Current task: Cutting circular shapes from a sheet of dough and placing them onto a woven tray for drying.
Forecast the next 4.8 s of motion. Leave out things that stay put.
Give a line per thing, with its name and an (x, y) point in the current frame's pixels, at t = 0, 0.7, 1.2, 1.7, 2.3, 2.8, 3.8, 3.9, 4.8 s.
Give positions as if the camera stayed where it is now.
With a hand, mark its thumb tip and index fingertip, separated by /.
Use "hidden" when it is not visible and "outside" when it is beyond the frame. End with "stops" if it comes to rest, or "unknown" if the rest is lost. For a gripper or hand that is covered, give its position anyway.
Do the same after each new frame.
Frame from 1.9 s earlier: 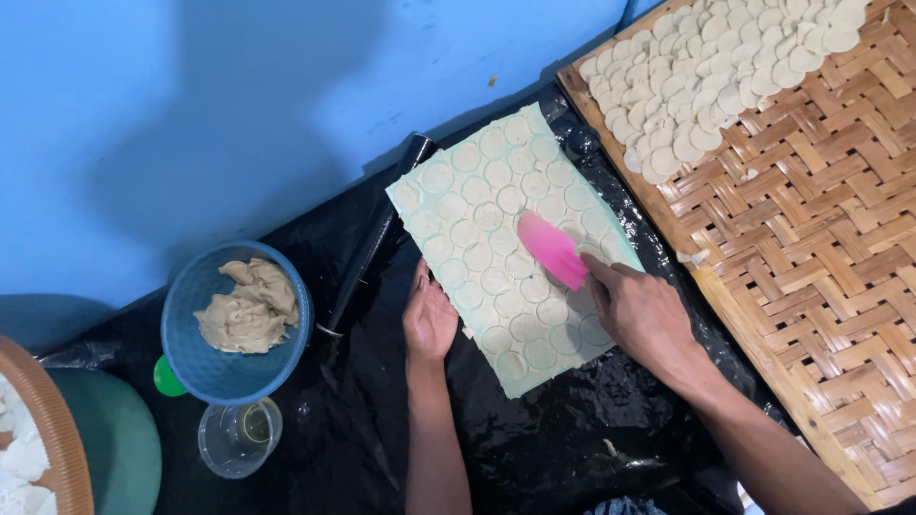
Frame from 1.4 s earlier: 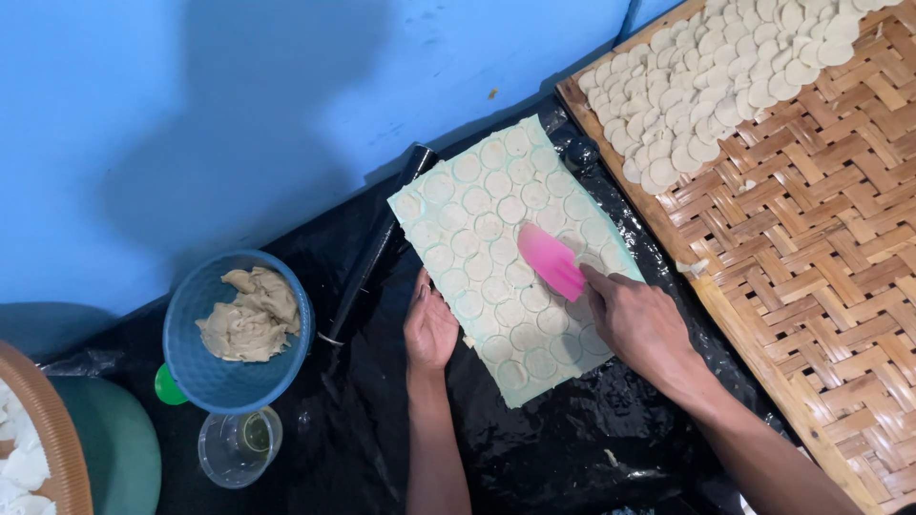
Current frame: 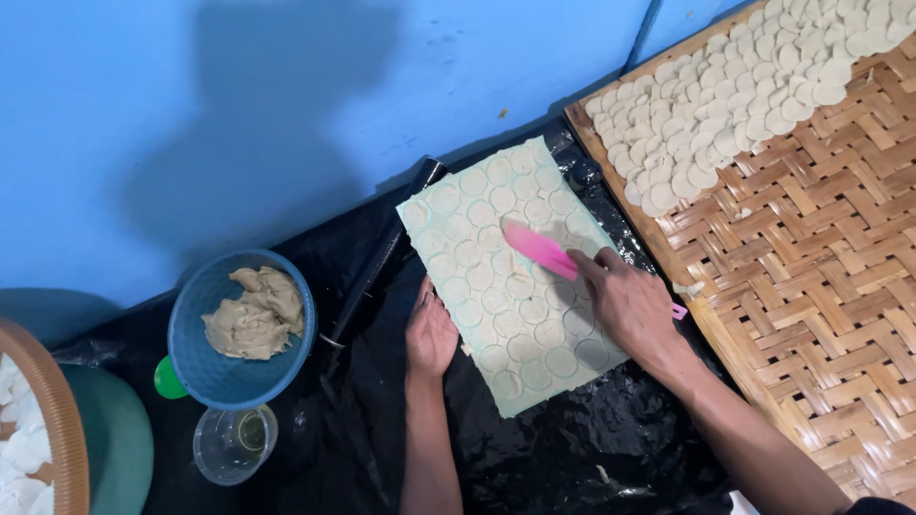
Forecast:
pink plastic spatula: (554, 257) (554, 269) (546, 277) (485, 257) (552, 253) (555, 288) (548, 276) (548, 279) (465, 277)
cut dough disc: hidden (513, 253) (496, 270) (503, 269) (511, 267) (506, 267) (496, 266) (496, 270) hidden
right hand: (584, 275)/(571, 251) (580, 285)/(577, 264) (574, 293)/(566, 277) (509, 285)/(524, 272) (566, 280)/(571, 271) (580, 304)/(586, 297) (573, 293)/(577, 278) (570, 297)/(576, 278) (501, 292)/(499, 274)

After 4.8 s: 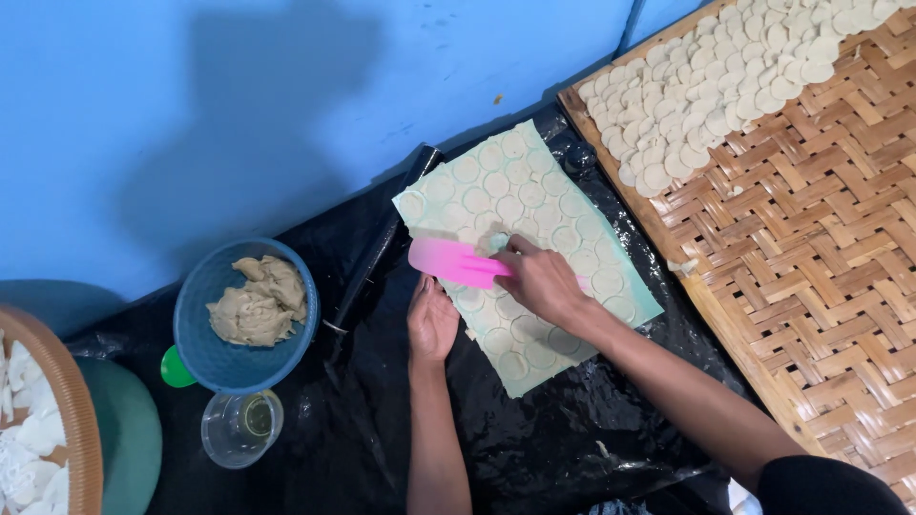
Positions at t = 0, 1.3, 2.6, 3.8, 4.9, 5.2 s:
pink plastic spatula: (465, 266) (615, 184) (678, 164) (718, 202) (797, 217) (613, 214)
right hand: (501, 280)/(499, 262) (605, 228)/(609, 218) (678, 200)/(700, 194) (707, 247)/(718, 239) (769, 263)/(780, 251) (591, 256)/(593, 239)

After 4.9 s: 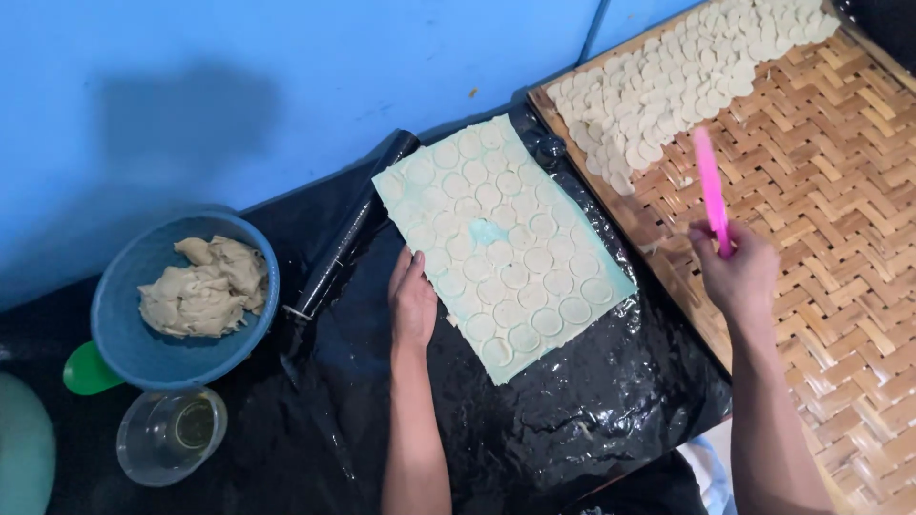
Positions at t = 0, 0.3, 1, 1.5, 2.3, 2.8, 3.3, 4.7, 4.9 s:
pink plastic spatula: (713, 197) (581, 184) (161, 345) (504, 268) (557, 263) (553, 263) (545, 267) (529, 263) (517, 254)
left hand: (418, 253)/(428, 225) (414, 256)/(421, 228) (420, 253)/(427, 229) (399, 247)/(419, 222) (408, 249)/(425, 224) stops
right hand: (696, 236)/(702, 227) (564, 222)/(563, 209) (235, 340)/(212, 304) (540, 290)/(534, 262) (583, 279)/(579, 259) (580, 277)/(576, 259) (569, 279)/(565, 265) (556, 282)/(553, 260) (546, 272)/(540, 252)

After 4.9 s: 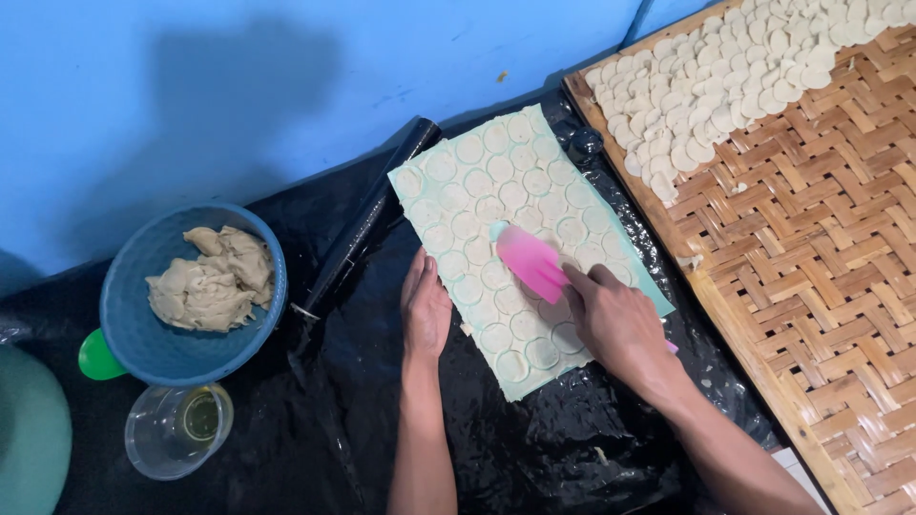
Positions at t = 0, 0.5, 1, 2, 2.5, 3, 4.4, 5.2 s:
pink plastic spatula: (540, 269) (576, 279) (557, 274) (553, 283) (559, 282) (560, 277) (552, 280) (738, 222)
cut dough disc: hidden (514, 257) (515, 254) (515, 257) (518, 258) (522, 248) (514, 259) (699, 179)
left hand: (428, 257)/(443, 225) (429, 257)/(443, 227) (430, 260)/(444, 228) (432, 258)/(448, 226) (434, 257)/(446, 226) (438, 259)/(449, 230) (488, 257)/(410, 233) (475, 259)/(415, 232)
right hand: (570, 292)/(564, 268) (606, 299)/(605, 280) (588, 295)/(583, 282) (580, 305)/(580, 290) (583, 301)/(590, 291) (587, 298)/(584, 308) (580, 294)/(591, 295) (746, 266)/(758, 241)

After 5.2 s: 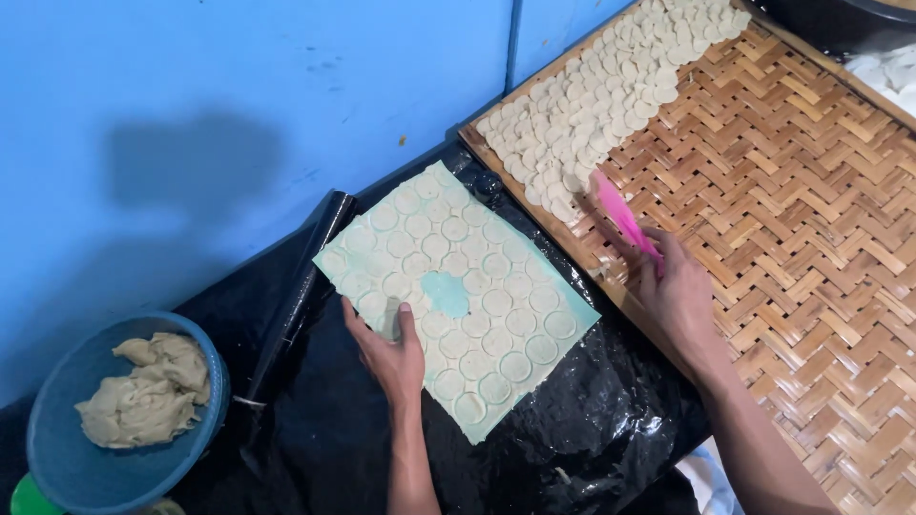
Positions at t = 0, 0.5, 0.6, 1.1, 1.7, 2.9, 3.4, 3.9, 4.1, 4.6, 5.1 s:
pink plastic spatula: (625, 219) (628, 219) (634, 220) (493, 299) (487, 325) (498, 308) (629, 217) (631, 207) (609, 208) (456, 335) (457, 338)
cut dough disc: hidden hidden hidden (434, 322) (434, 322) (446, 289) (591, 184) (575, 181) stops
left hand: (405, 309)/(341, 298) (395, 310)/(339, 300) (395, 310)/(339, 300) (360, 312)/(350, 289) (346, 318)/(346, 292) (347, 316)/(347, 291) (344, 319)/(346, 289) (345, 318)/(347, 289) (338, 320)/(342, 288) stops
right hand: (643, 256)/(646, 232) (643, 253)/(652, 233) (650, 253)/(658, 234) (532, 322)/(521, 295) (521, 337)/(514, 318) (538, 325)/(526, 308) (656, 246)/(660, 230) (662, 238)/(655, 212) (639, 243)/(637, 216) (499, 354)/(485, 329) (494, 354)/(481, 328)

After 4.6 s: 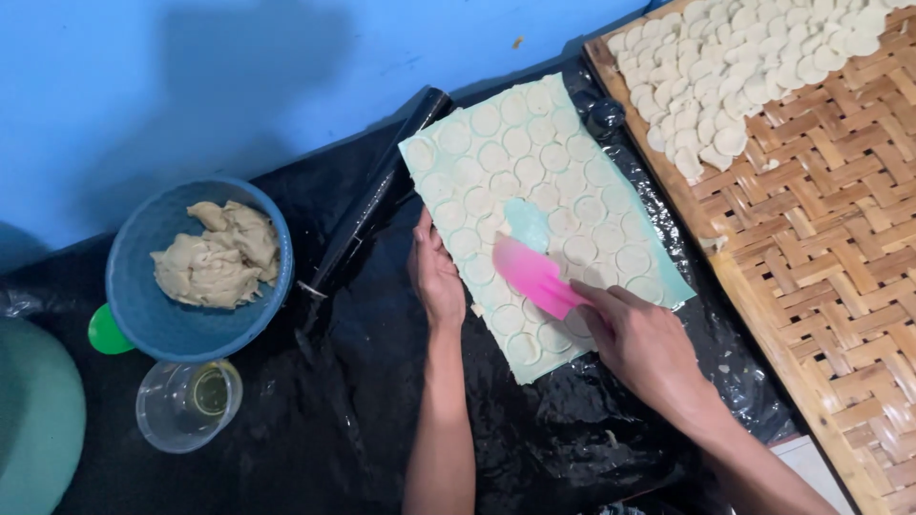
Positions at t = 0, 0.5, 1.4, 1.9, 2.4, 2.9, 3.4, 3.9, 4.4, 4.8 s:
pink plastic spatula: (542, 283) (541, 286) (536, 268) (547, 286) (528, 287) (541, 286) (759, 203) (794, 182) (649, 228) (529, 267)
cut dough disc: hidden (480, 269) (480, 269) (480, 269) (483, 271) (488, 263) (734, 149) (768, 134) (757, 128) (757, 128)
right hand: (585, 315)/(575, 286) (579, 314)/(569, 283) (586, 303)/(563, 270) (584, 311)/(578, 285) (567, 310)/(555, 284) (586, 311)/(567, 294) (780, 247)/(784, 228) (811, 221)/(821, 196) (691, 271)/(689, 242) (566, 304)/(557, 272)

